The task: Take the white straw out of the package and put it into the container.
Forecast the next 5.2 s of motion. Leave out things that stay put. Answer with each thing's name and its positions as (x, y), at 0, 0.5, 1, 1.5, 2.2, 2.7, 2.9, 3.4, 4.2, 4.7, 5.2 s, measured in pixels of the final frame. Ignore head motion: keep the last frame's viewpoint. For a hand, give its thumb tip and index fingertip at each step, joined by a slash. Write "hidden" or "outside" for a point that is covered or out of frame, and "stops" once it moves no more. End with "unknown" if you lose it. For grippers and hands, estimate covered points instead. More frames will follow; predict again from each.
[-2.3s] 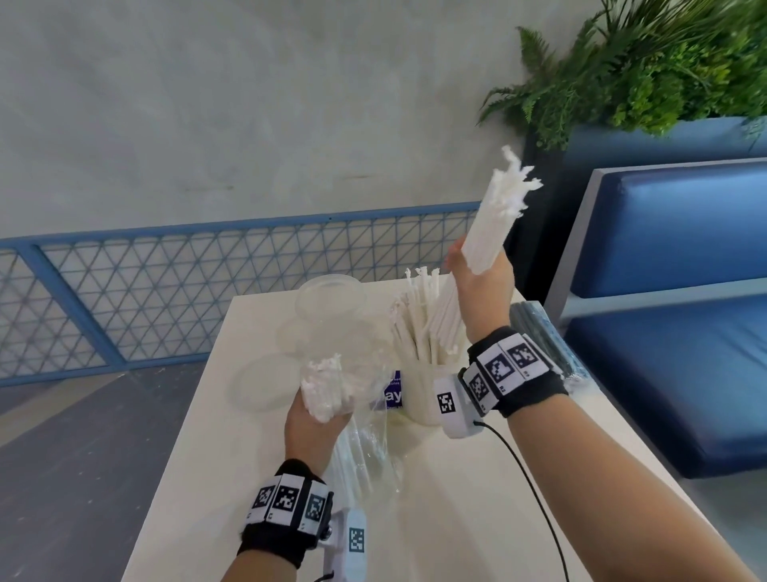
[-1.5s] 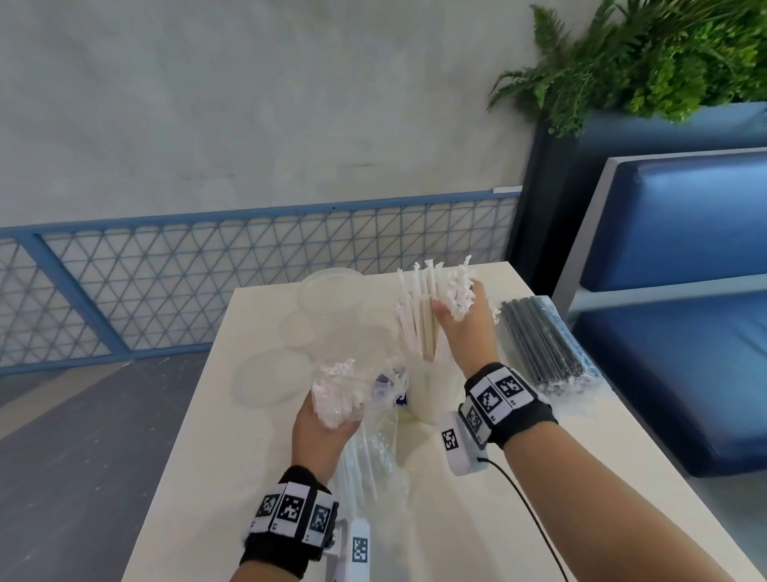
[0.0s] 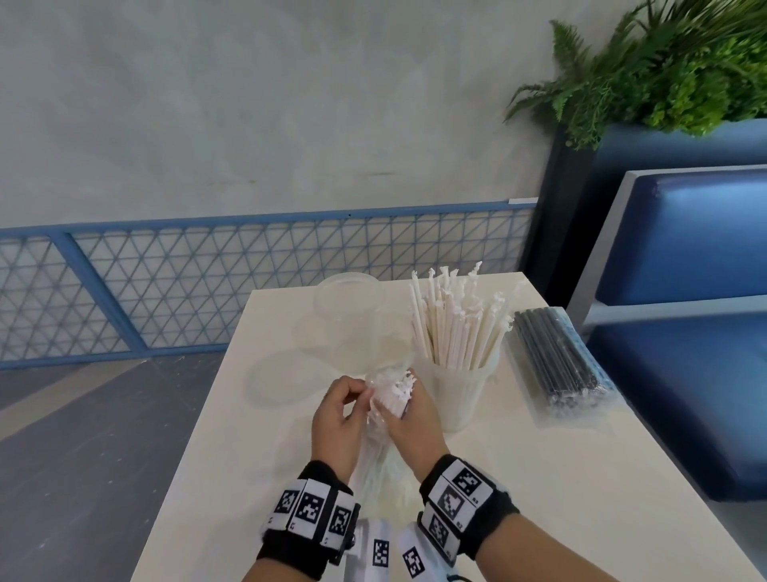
bunch of white wrapped straws: (386, 410) (398, 398) (400, 363) (467, 286) (454, 311) (445, 316) (442, 317) (441, 329) stops
clear plastic bag for white straws: (379, 454) (378, 449) (381, 441) (372, 431) (369, 405) (366, 414) (352, 412) (333, 438) (296, 514) (289, 521) (298, 518)
left hand: (369, 390)/(372, 399) (345, 392)/(349, 409) (397, 436)/(385, 402) (374, 433)/(358, 433) (371, 397)/(366, 398) (368, 398)/(361, 409) (359, 392)/(356, 408) (309, 405)/(325, 414) (245, 468)/(247, 479) (198, 497)/(197, 499) (236, 466)/(220, 433)
right hand: (368, 397)/(379, 378) (380, 383)/(381, 386) (370, 365)/(377, 355) (449, 250)/(445, 280) (429, 301)/(438, 302) (424, 293)/(442, 277) (418, 313)/(447, 288) (391, 450)/(408, 408) (328, 517)/(340, 465) (347, 559)/(355, 476) (343, 567)/(358, 471)

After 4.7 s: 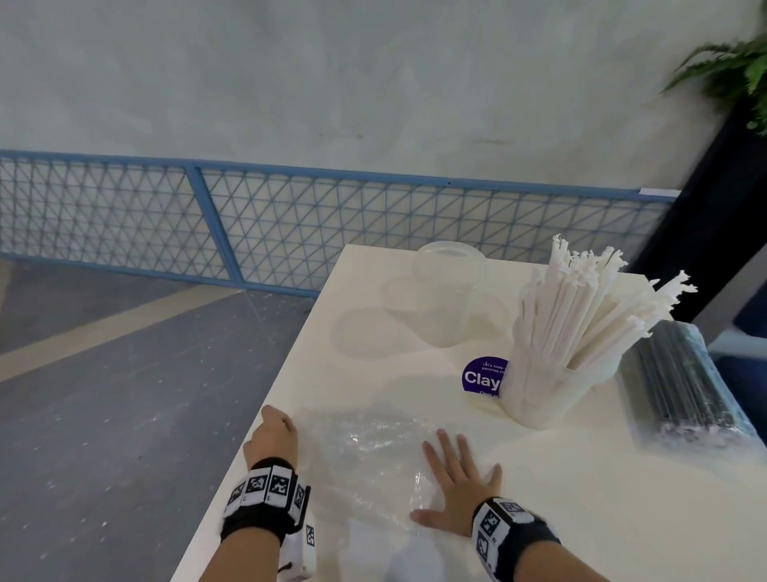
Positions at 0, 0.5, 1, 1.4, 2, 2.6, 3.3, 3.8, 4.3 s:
clear plastic bag for white straws: (366, 466) (376, 466) (388, 471) (449, 456) stops
left hand: (287, 420)/(285, 422) (322, 403)/(312, 370) (363, 511)/(355, 434) (441, 426)/(416, 354) (595, 368)/(542, 299) (612, 318)/(589, 240) (583, 352)/(565, 274) (610, 338)/(578, 262) unknown
right hand: (410, 516)/(426, 443) (411, 524)/(430, 440) (430, 538)/(442, 444) (486, 436)/(510, 419) (567, 355)/(606, 297) (597, 299)/(633, 250) (570, 345)/(597, 280) (610, 301)/(623, 270) unknown

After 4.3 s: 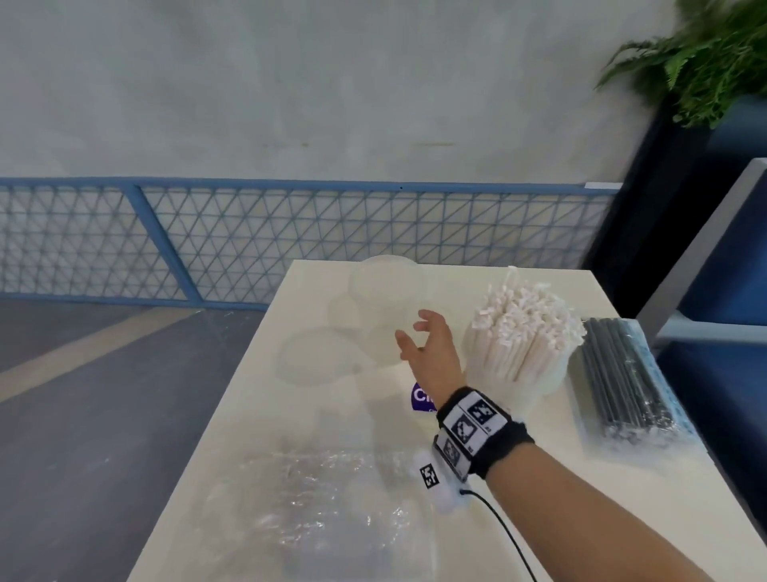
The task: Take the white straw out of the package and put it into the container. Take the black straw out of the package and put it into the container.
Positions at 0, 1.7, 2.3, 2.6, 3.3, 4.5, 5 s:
plastic package of black straws: (627, 382) (627, 382) (619, 377) (655, 401) (577, 525) (405, 460) (407, 447)

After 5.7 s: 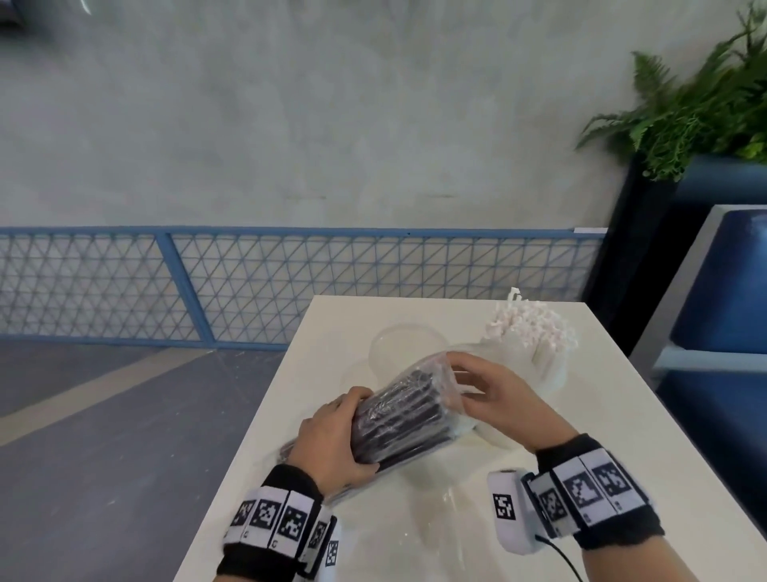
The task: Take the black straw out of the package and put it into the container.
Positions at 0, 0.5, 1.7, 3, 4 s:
plastic package of black straws: (386, 426) (395, 440) (395, 440) (395, 434) (364, 420)
bunch of black wrapped straws: hidden hidden hidden (459, 375) (498, 295)
left hand: (384, 467)/(378, 398) (392, 482)/(384, 423) (381, 479)/(376, 420) (409, 456)/(402, 400) (371, 423)/(362, 379)
right hand: (440, 400)/(425, 368) (426, 404)/(421, 399) (415, 390)/(416, 369) (442, 375)/(461, 372) (454, 289)/(468, 291)

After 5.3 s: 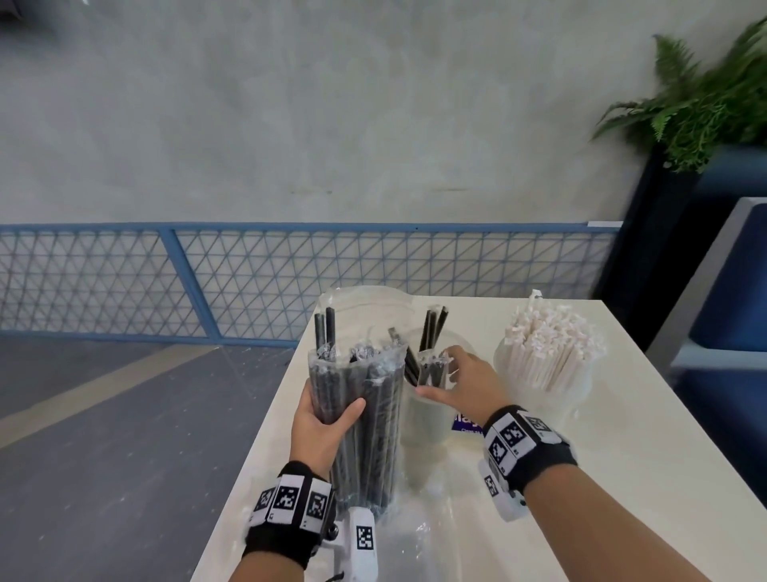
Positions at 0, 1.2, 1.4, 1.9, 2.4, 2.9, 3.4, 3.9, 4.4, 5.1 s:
plastic package of black straws: (360, 414) (370, 443) (369, 444) (367, 453) (373, 444) (378, 451) (380, 452) (376, 454) stops
bunch of black wrapped straws: (429, 366) (443, 398) stops
bunch of black wrapped straws: hidden (368, 399) (361, 405) (351, 414) (368, 378) (384, 382) (399, 358) (410, 340) (395, 346) (435, 316)
single black wrapped straw: hidden hidden hidden hidden hidden (369, 344) (363, 333) (359, 359) (363, 362) (376, 323)
left hand: (362, 403)/(341, 373) (387, 448)/(359, 392) (391, 460)/(347, 379) (387, 465)/(360, 398) (394, 451)/(367, 392) (406, 455)/(375, 387) (390, 436)/(365, 383) (362, 374)/(369, 364) (400, 419)/(379, 368) (390, 412)/(374, 371)
right hand: (416, 388)/(440, 360) (372, 424)/(362, 370) (361, 427)/(350, 375) (329, 433)/(338, 378) (346, 355)/(357, 332) (356, 387)/(390, 347) (378, 339)/(382, 333) (387, 323)/(392, 316) (353, 378)/(384, 340) (398, 310)/(408, 302)

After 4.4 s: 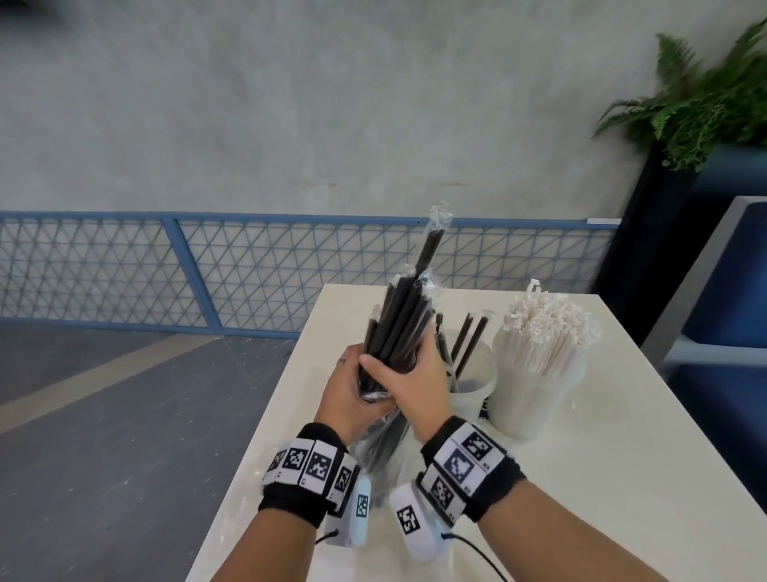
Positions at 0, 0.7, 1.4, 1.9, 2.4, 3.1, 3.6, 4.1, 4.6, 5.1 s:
plastic package of black straws: (383, 432) (382, 433) (378, 430) (376, 427) (375, 406) (369, 401) (387, 403) (385, 405) stops
bunch of black wrapped straws: (400, 326) (440, 299) (476, 271) (478, 269) (552, 237) (642, 176) (456, 316) (449, 329) (448, 353) (432, 351)
single black wrapped straw: (369, 342) (382, 306) (396, 315) (368, 313) (345, 314) (330, 308) (336, 311) (332, 312) (329, 314) (325, 313)
single black wrapped straw: hidden hidden hidden hidden hidden hidden hidden (417, 310) (393, 301) (393, 301)
left hand: (403, 397)/(384, 349) (393, 391)/(378, 352) (385, 382)/(370, 353) (366, 357)/(370, 358) (346, 352)/(346, 351) (338, 347)/(339, 346) (355, 348)/(355, 346) (353, 349)/(353, 344) stops
right hand: (360, 356)/(389, 321) (404, 293)/(413, 285) (421, 283)/(430, 278) (424, 284)/(436, 278) (492, 244)/(506, 240) (556, 207)/(581, 202) (427, 340)/(447, 314) (426, 362)/(447, 335) (437, 327)/(438, 313) (380, 278)/(385, 268)

